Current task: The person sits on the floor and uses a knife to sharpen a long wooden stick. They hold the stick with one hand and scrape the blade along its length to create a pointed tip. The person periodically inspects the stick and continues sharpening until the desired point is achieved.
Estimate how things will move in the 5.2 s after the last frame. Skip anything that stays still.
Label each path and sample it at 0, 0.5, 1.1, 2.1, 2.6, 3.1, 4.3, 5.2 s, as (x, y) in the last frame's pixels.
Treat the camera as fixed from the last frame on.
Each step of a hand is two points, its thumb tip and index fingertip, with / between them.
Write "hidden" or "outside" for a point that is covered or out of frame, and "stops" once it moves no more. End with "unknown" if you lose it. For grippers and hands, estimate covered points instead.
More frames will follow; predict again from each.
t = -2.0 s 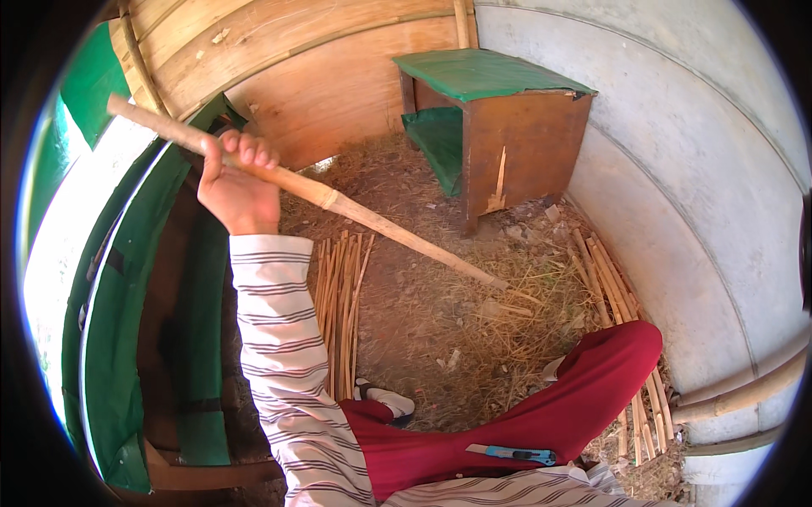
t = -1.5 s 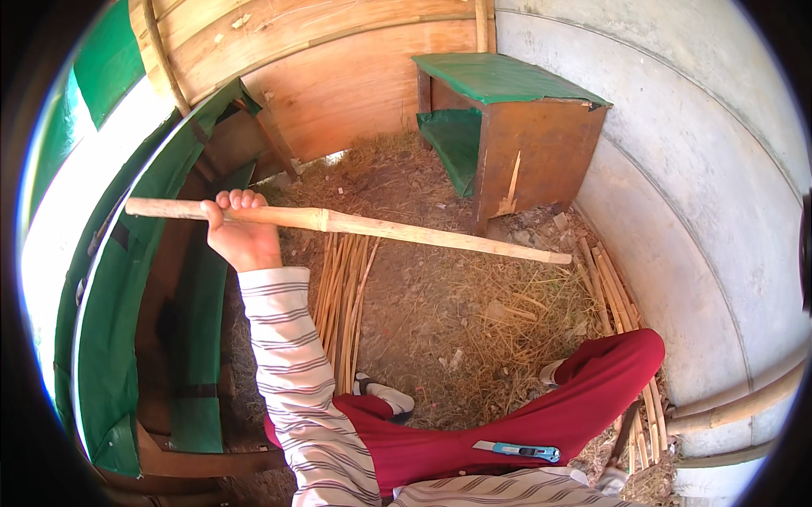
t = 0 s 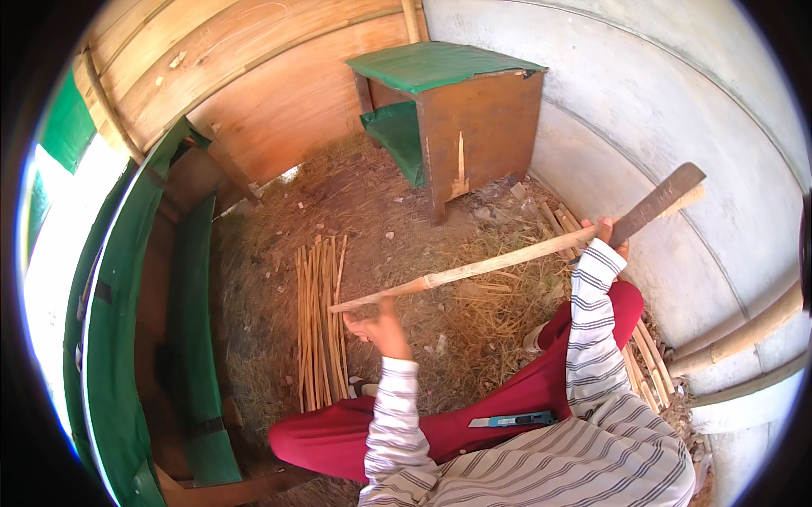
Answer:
long bamboo stick: (514, 257) (520, 210) (401, 138) (451, 137) (456, 131) (465, 132) (450, 148) (452, 152)
machete knife: (650, 208) (639, 178) (557, 207) (511, 263) (520, 245) (491, 227) (480, 189) (482, 196)
left hand: (385, 291)/(347, 310) (500, 220)/(503, 208) (440, 152)/(449, 141) (454, 118)/(453, 140) (472, 91)/(453, 127) (483, 106)/(466, 134) (460, 107)/(450, 133) (462, 109)/(452, 132)
right hand: (607, 220)/(604, 220) (591, 210)/(596, 204) (555, 242)/(547, 261) (531, 279)/(531, 293) (530, 276)/(532, 287) (507, 262)/(515, 270) (496, 233)/(503, 243) (494, 234)/(503, 248)

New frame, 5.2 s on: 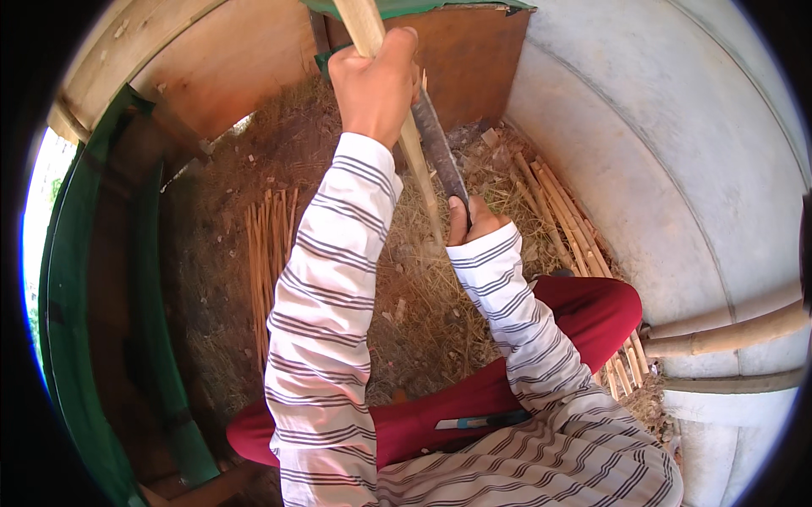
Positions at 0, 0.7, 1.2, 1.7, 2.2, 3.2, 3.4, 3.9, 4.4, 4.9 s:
long bamboo stick: (393, 95) (400, 102) (392, 103) (418, 127) (409, 126) (417, 130) (391, 108) (392, 112) (397, 116) (405, 124)
machete knife: (440, 152) (444, 148) (437, 153) (446, 161) (438, 151) (445, 163) (433, 175) (433, 169) stops
left hand: (410, 33)/(393, 66) (415, 35)/(398, 69) (399, 36)/(390, 62) (418, 33)/(426, 63) (406, 29)/(414, 58) (426, 41)/(407, 76) (401, 35)/(386, 71) (400, 37)/(389, 67) (405, 31)/(391, 64) (406, 32)/(394, 65)
right hand: (456, 203)/(468, 220) (460, 202)/(463, 221) (453, 206)/(461, 220) (454, 207)/(466, 223) (444, 196)/(452, 208) (452, 213)/(462, 226) (448, 220)/(455, 233) (448, 219)/(456, 239) stops

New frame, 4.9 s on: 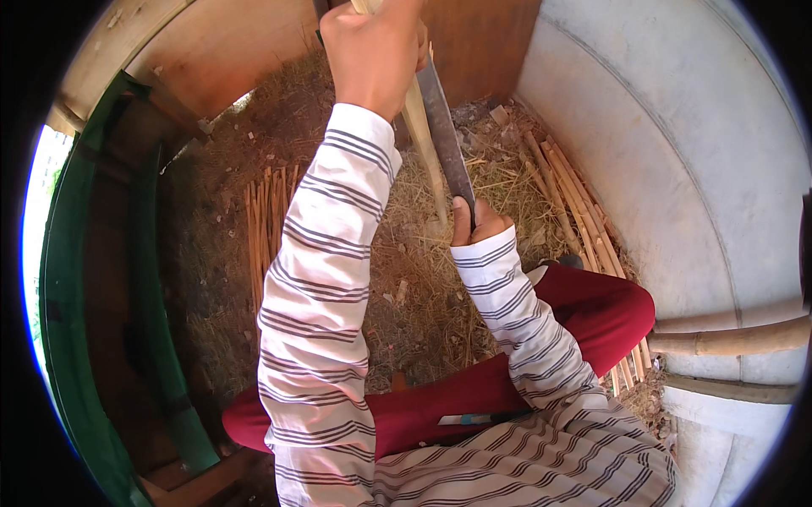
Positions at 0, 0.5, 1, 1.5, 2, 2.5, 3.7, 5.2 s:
long bamboo stick: (410, 91) (356, 56) (436, 48) (453, 44) (442, 42) (429, 63) (402, 69) (437, 83)
machete knife: (445, 139) (450, 201) (461, 160) (469, 152) (463, 176) (455, 136) (506, 103) (457, 198)
left hand: outside/(398, 22) outside/(355, 26) outside outside outside outside outside/(393, 1) outside/(446, 7)
right hand: (458, 205)/(465, 220) (462, 240)/(467, 251) (480, 213)/(484, 236) (486, 204)/(494, 231) (481, 213)/(487, 230) (472, 189)/(480, 210) (507, 179)/(502, 201) (463, 228)/(472, 242)

